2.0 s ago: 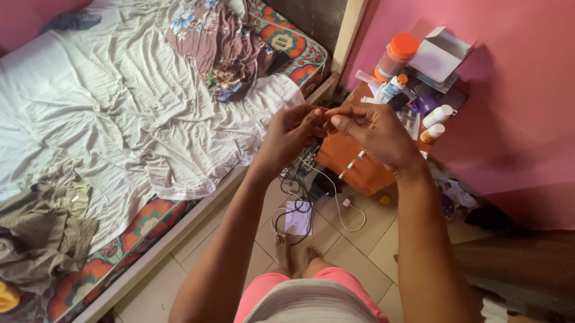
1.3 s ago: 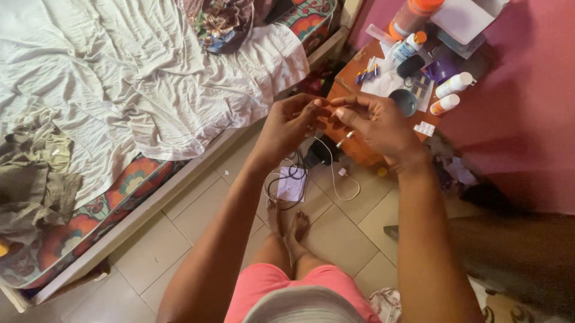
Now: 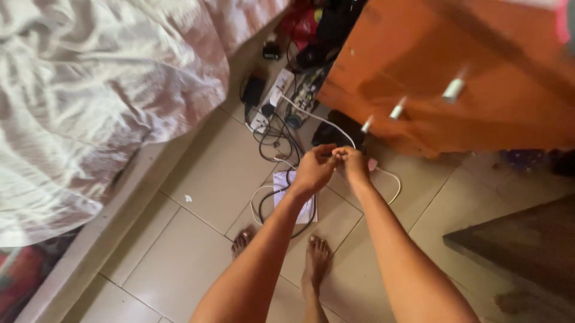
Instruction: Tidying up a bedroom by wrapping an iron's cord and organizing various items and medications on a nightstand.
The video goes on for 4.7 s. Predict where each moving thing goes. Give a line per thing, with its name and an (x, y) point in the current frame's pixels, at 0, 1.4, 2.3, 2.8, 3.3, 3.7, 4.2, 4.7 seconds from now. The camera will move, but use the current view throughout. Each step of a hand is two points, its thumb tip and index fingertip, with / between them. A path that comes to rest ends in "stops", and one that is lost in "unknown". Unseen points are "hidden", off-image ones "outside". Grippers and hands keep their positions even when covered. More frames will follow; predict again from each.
black zip pouch with white lettering: (337, 131) (347, 190) (377, 195) (430, 25) (419, 62) (419, 72) outside hidden
wooden drawer with white knob: (467, 76) (467, 76) (514, 45) hidden hidden hidden hidden hidden
left hand: (336, 158)/(334, 147) (344, 189)/(319, 164) (325, 164)/(305, 118) (383, 10)/(300, 23) (404, 87)/(344, 79) (397, 102)/(356, 83) (434, 70)/(401, 44) outside
right hand: (337, 155)/(333, 154) (366, 184)/(365, 179) (406, 113)/(392, 126) outside/(500, 76) (453, 61)/(455, 63) (406, 172)/(467, 88) (408, 144)/(396, 113) (450, 49)/(442, 56)

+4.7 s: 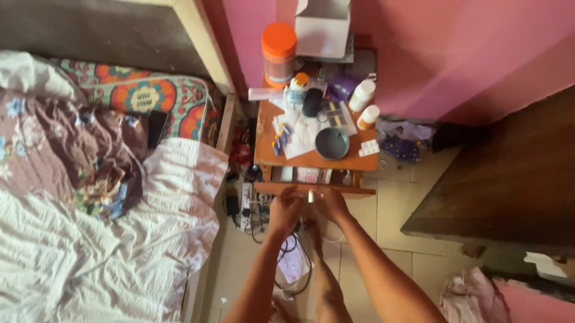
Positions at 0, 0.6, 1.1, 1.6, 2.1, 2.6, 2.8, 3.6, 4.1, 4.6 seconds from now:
purple plastic cup: (342, 87) (342, 87) (342, 87) (333, 101) (330, 87) (320, 160) (320, 162) (325, 173) stops
white pill bottle with white cap: (362, 95) (362, 95) (362, 95) (362, 95) (362, 95) (362, 95) (362, 95) (358, 111) (351, 109) (344, 108)
white pill bottle with orange label: (368, 117) (368, 117) (368, 117) (368, 117) (368, 117) (368, 117) (368, 117) (360, 131) (362, 117) (364, 109)
left hand: (300, 196)/(296, 186) (317, 107)/(307, 97) (311, 106)/(302, 100) (318, 112)/(312, 105) (327, 120)/(318, 101) (311, 163)/(315, 157) (315, 162)/(315, 155) (335, 136)/(331, 128) (355, 135)/(362, 96) (358, 124)/(358, 98)
right hand: (313, 192)/(313, 192) (322, 89)/(327, 82) (338, 55)/(337, 57) (334, 102)/(345, 82) (326, 107)/(341, 78) (319, 169)/(324, 144) (319, 173)/(322, 146) (355, 139)/(360, 101) (364, 127)/(362, 106) (367, 122)/(368, 105)

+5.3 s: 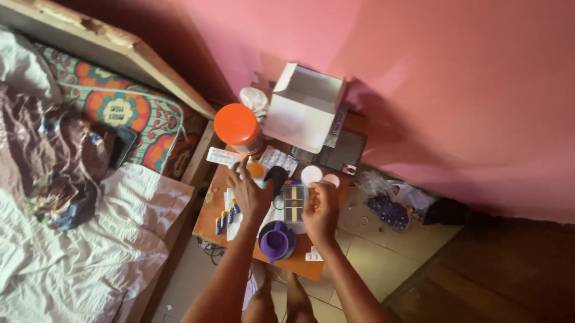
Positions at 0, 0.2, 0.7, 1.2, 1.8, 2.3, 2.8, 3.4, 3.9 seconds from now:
white bottle with orange cap: (255, 172) (254, 170) (317, 215) (313, 200) (296, 203) (272, 206) stops
silver blister pack: (279, 161) (279, 161) (279, 161) (278, 162) (281, 163) (289, 160) (299, 191) (295, 211) (285, 195)
left hand: (267, 182)/(247, 161) (264, 176)/(254, 158) (319, 221)/(304, 191) (275, 177)/(266, 165) (266, 163)/(268, 159) (269, 166)/(268, 163) (275, 185)/(278, 181) (290, 211)/(295, 204) (242, 180)/(234, 166)
right hand: (313, 198)/(315, 185) (292, 193)/(289, 178) (321, 219)/(325, 200) (319, 209)/(337, 188) (303, 194)/(307, 176) (306, 175)/(315, 148) (316, 195)/(323, 182) (315, 216)/(319, 211) (297, 212)/(303, 207)

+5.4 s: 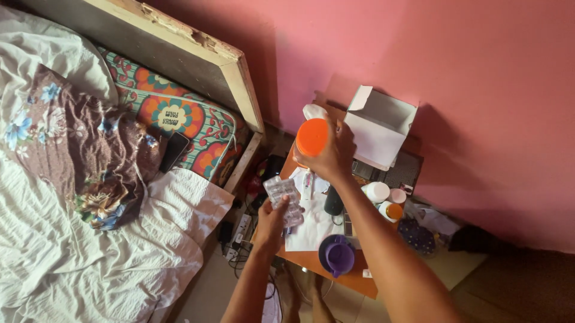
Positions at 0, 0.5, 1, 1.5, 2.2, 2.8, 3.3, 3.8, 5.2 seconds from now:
large jar with orange lid: (312, 142) (322, 134) (329, 78) (339, 99) (318, 67) stops
silver blister pack: (286, 203) (277, 198) (324, 170) (309, 193) (295, 152) (371, 201) (498, 280) outside (305, 232)
long white medicine strip: (274, 185) (266, 180) hidden hidden (284, 130) (393, 176) outside outside (276, 220)
crumpled white cloth: (314, 112) (314, 112) (315, 127) (311, 152) (371, 176) (463, 213) outside outside hidden
left hand: (286, 196)/(290, 194) (275, 190)/(279, 186) (330, 170)/(331, 151) (309, 183)/(308, 171) (290, 141)/(293, 143) (370, 184)/(380, 187) (515, 266)/(508, 261) outside (283, 213)/(291, 215)
right hand: (297, 157)/(326, 118) (321, 150)/(341, 103) (325, 103)/(332, 48) (328, 122)/(342, 74) (303, 161)/(300, 152) (401, 183)/(395, 174) (504, 267)/(502, 244) outside (315, 241)/(318, 239)

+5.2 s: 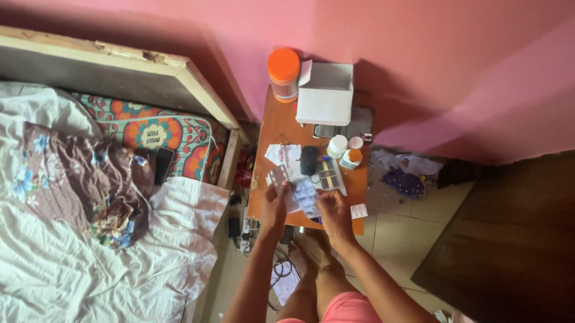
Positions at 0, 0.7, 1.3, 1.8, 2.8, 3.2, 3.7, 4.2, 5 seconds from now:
open white cardboard box: (324, 93) (324, 93) (324, 93) (324, 93) (324, 93) (324, 93) (324, 93) (324, 93) (339, 73)
silver blister pack: (306, 197) (280, 181) (281, 185) (284, 191) (272, 201) (273, 201) (306, 142) (308, 109) (341, 113)
black computer mouse: (309, 161) (309, 161) (298, 133) (285, 107) (289, 110) stops
bunch of blue and yellow batteries: (287, 194) (287, 194) (287, 194) (283, 189) (277, 180) (279, 188) (308, 134) (339, 73) (335, 71)
left hand: (285, 184)/(292, 186) (272, 176)/(279, 188) (277, 180)/(277, 182) (272, 179)/(281, 187) (283, 198)/(268, 204) (281, 203)/(270, 199) (314, 143)/(302, 144) (322, 111)/(316, 108) (349, 118)/(334, 98)
right hand: (316, 202)/(318, 200) (288, 187)/(286, 186) (297, 153)/(317, 138) (292, 141)/(298, 125) (280, 197)/(282, 186) (282, 201)/(280, 199) (307, 156)/(302, 150) (355, 69)/(348, 73) (360, 137)/(366, 142)

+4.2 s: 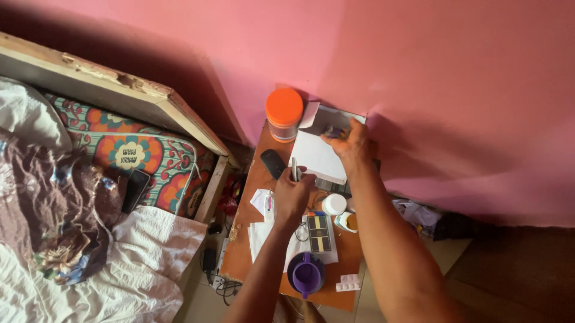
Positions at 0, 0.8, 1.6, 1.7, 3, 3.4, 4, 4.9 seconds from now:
open white cardboard box: (323, 144) (327, 143) (337, 138) (340, 140) (314, 150) (302, 142) stops
silver blister pack: (295, 170) (333, 173) (333, 162) (333, 164) hidden hidden hidden hidden
colorful children's book with dark flat packet: (332, 187) (358, 177) (367, 164) (367, 167) (440, 164) (464, 197) hidden (188, 319)
left hand: (311, 176)/(305, 169) (341, 181)/(327, 154) (340, 174)/(331, 146) (340, 175)/(332, 146) (327, 170)/(324, 168) (310, 147)/(314, 159) (206, 253)/(210, 237) (225, 228)/(239, 227)
right hand: (354, 119)/(346, 121) (355, 186)/(362, 192) (351, 171)/(361, 171) (353, 170)/(358, 172) (427, 175)/(446, 164) (430, 168)/(440, 149) (292, 206)/(274, 156) (270, 180)/(269, 163)

